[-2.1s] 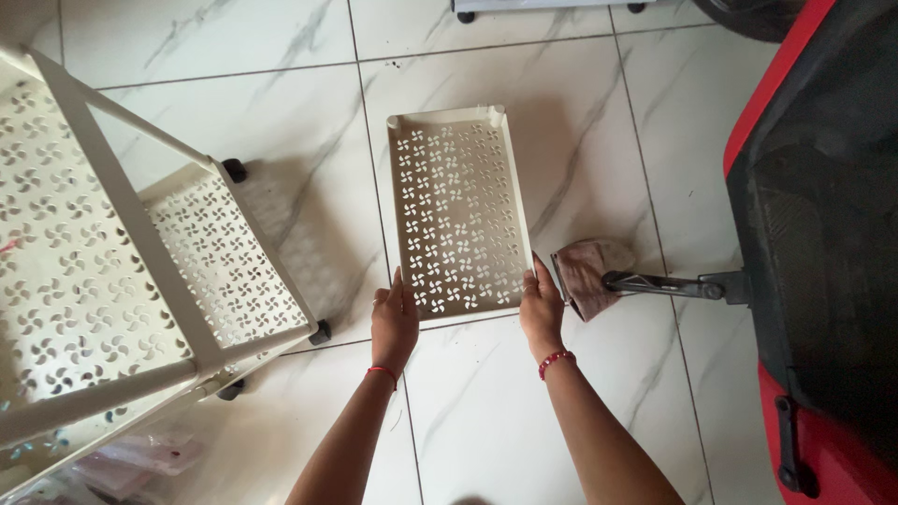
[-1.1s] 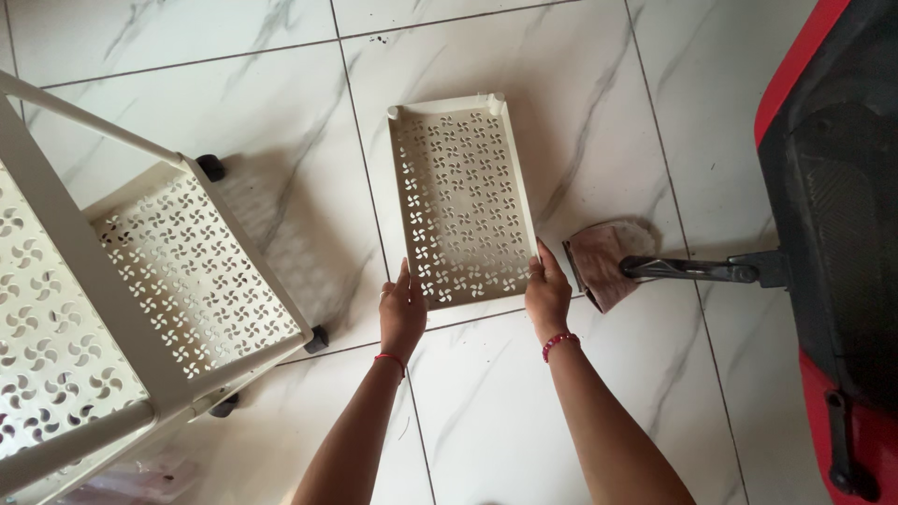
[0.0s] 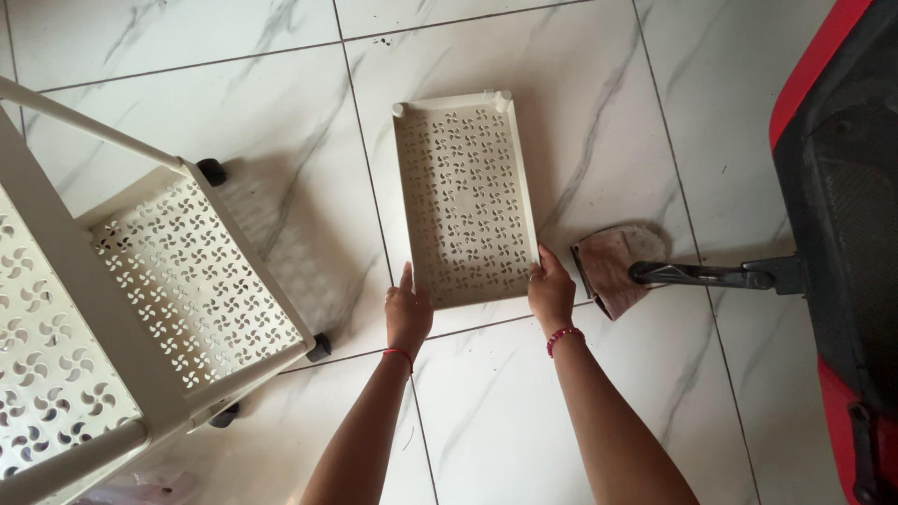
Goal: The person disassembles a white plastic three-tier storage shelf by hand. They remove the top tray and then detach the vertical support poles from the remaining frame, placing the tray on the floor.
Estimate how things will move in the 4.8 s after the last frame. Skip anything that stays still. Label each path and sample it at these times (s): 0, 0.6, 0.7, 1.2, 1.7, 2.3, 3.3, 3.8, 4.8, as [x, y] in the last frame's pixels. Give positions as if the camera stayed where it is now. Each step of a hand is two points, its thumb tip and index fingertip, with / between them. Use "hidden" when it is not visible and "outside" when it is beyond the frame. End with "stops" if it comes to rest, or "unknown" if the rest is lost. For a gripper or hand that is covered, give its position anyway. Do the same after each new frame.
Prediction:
white perforated plastic tray: [466, 201] [462, 199] [465, 222] stops
left hand: [420, 281]/[405, 261] [430, 281]/[408, 241] [430, 280]/[409, 240] [426, 285]/[407, 233] [419, 308]/[391, 236] [383, 413]/[323, 283] unknown
right hand: [533, 264]/[537, 244] [526, 255]/[537, 232] [525, 253]/[535, 229] [519, 251]/[522, 227] [525, 255]/[530, 214] [561, 279]/[565, 213] unknown

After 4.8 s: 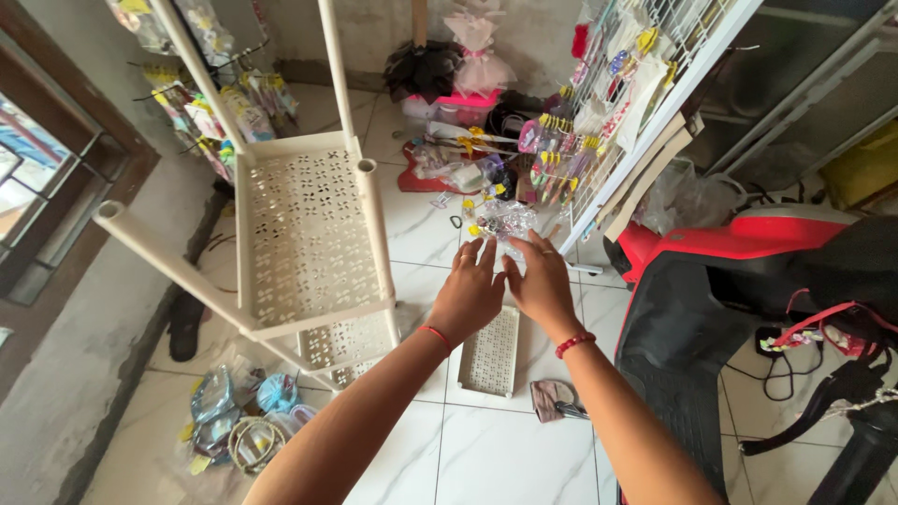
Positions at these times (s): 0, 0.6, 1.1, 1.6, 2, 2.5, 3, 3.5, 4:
white plastic support pole: [376, 233] [376, 233] [376, 233] [376, 233] [376, 233] [363, 216] [365, 221] stops
left hand: [501, 276]/[491, 240] [475, 294]/[462, 253] [432, 304]/[421, 268] [381, 314]/[372, 287] [363, 310]/[349, 278] [366, 310]/[352, 273] [369, 314]/[362, 276] [370, 312]/[367, 292] [369, 306]/[366, 295]
right hand: [505, 260]/[512, 240] [479, 258]/[485, 234] [435, 263]/[438, 235] [393, 270]/[401, 240] [375, 272]/[394, 232] [353, 254]/[373, 242] [347, 230]/[361, 243] [354, 222]/[359, 259] [355, 228]/[360, 262]

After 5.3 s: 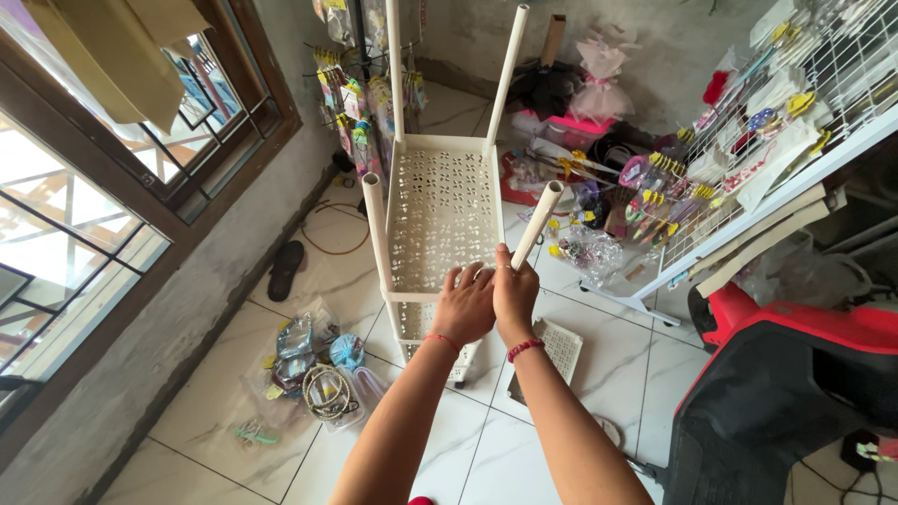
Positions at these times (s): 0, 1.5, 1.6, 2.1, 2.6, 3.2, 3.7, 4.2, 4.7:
right hand: [503, 248]/[495, 273] [502, 253]/[500, 267] [503, 250]/[505, 255] [509, 239]/[502, 265] [499, 249]/[508, 274] [497, 261]/[519, 275] [507, 246]/[503, 261] [515, 248]/[505, 263] [511, 253]/[505, 273]

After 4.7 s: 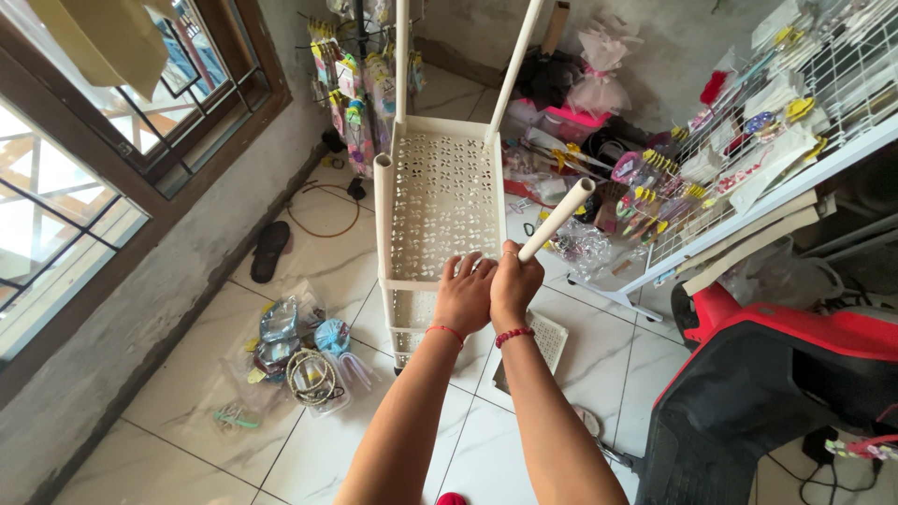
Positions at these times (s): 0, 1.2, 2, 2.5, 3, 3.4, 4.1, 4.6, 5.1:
white plastic support pole: [547, 229] [548, 219] [545, 223] [549, 228] [558, 230] [565, 226] [570, 200] [563, 193] [518, 182]
left hand: [494, 292]/[497, 268] [505, 290]/[494, 278] [495, 287]/[494, 272] [492, 290]/[498, 263] [493, 289]/[495, 272] [502, 291]/[496, 273] [511, 289]/[497, 274] [502, 291]/[492, 278] [459, 306]/[459, 285]
right hand: [512, 244]/[504, 264] [500, 251]/[516, 273] [505, 247]/[507, 256] [521, 232]/[505, 259] [514, 242]/[507, 266] [513, 244]/[517, 269] [521, 234]/[539, 258] [518, 224]/[531, 248] [491, 214]/[493, 232]

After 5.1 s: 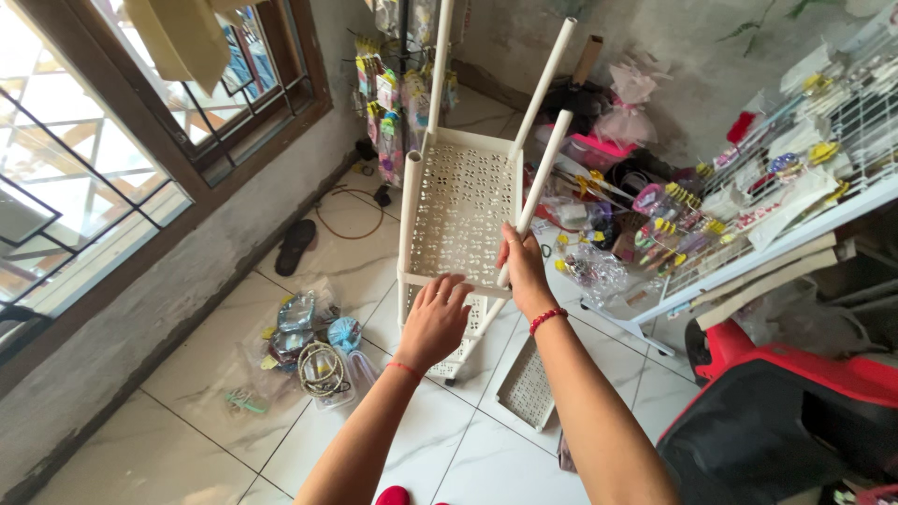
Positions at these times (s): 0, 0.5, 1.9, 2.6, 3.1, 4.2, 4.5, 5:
white plastic support pole: [535, 196] [505, 198] [488, 223] [496, 225] stops
white plastic support pole: [408, 213] [408, 213] [408, 213] [405, 218] [411, 214] [459, 246] [484, 254] [509, 266]
left hand: [468, 309]/[470, 288] [411, 292]/[407, 278] [415, 284]/[412, 268] [413, 287]/[413, 269] [419, 283]/[423, 252] [454, 305]/[450, 277] [472, 313]/[463, 286] [490, 320]/[479, 295]
right hand: [506, 225]/[507, 243] [485, 235]/[484, 230] [490, 258]/[502, 242] [405, 254]/[416, 245] [416, 256]/[420, 254] [449, 282]/[453, 281] [465, 290]/[469, 288] [484, 297]/[487, 293]

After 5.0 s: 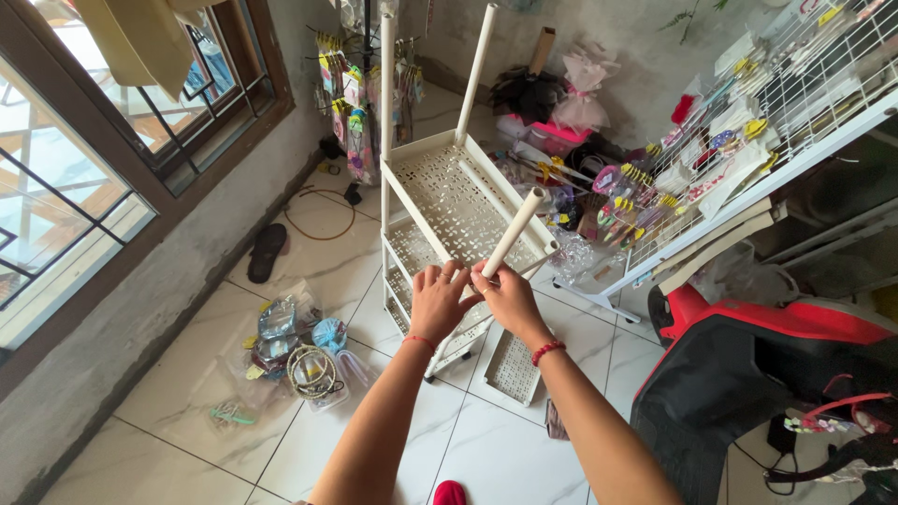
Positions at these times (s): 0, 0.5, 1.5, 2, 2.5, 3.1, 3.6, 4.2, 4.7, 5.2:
right hand: [475, 276]/[476, 273] [475, 251]/[471, 268] [471, 254]/[468, 274] [469, 263]/[479, 281] [467, 268]/[482, 280] [468, 255]/[467, 271] [476, 243]/[473, 273] [470, 258]/[477, 278] [464, 265]/[485, 281] [464, 268]/[476, 280]

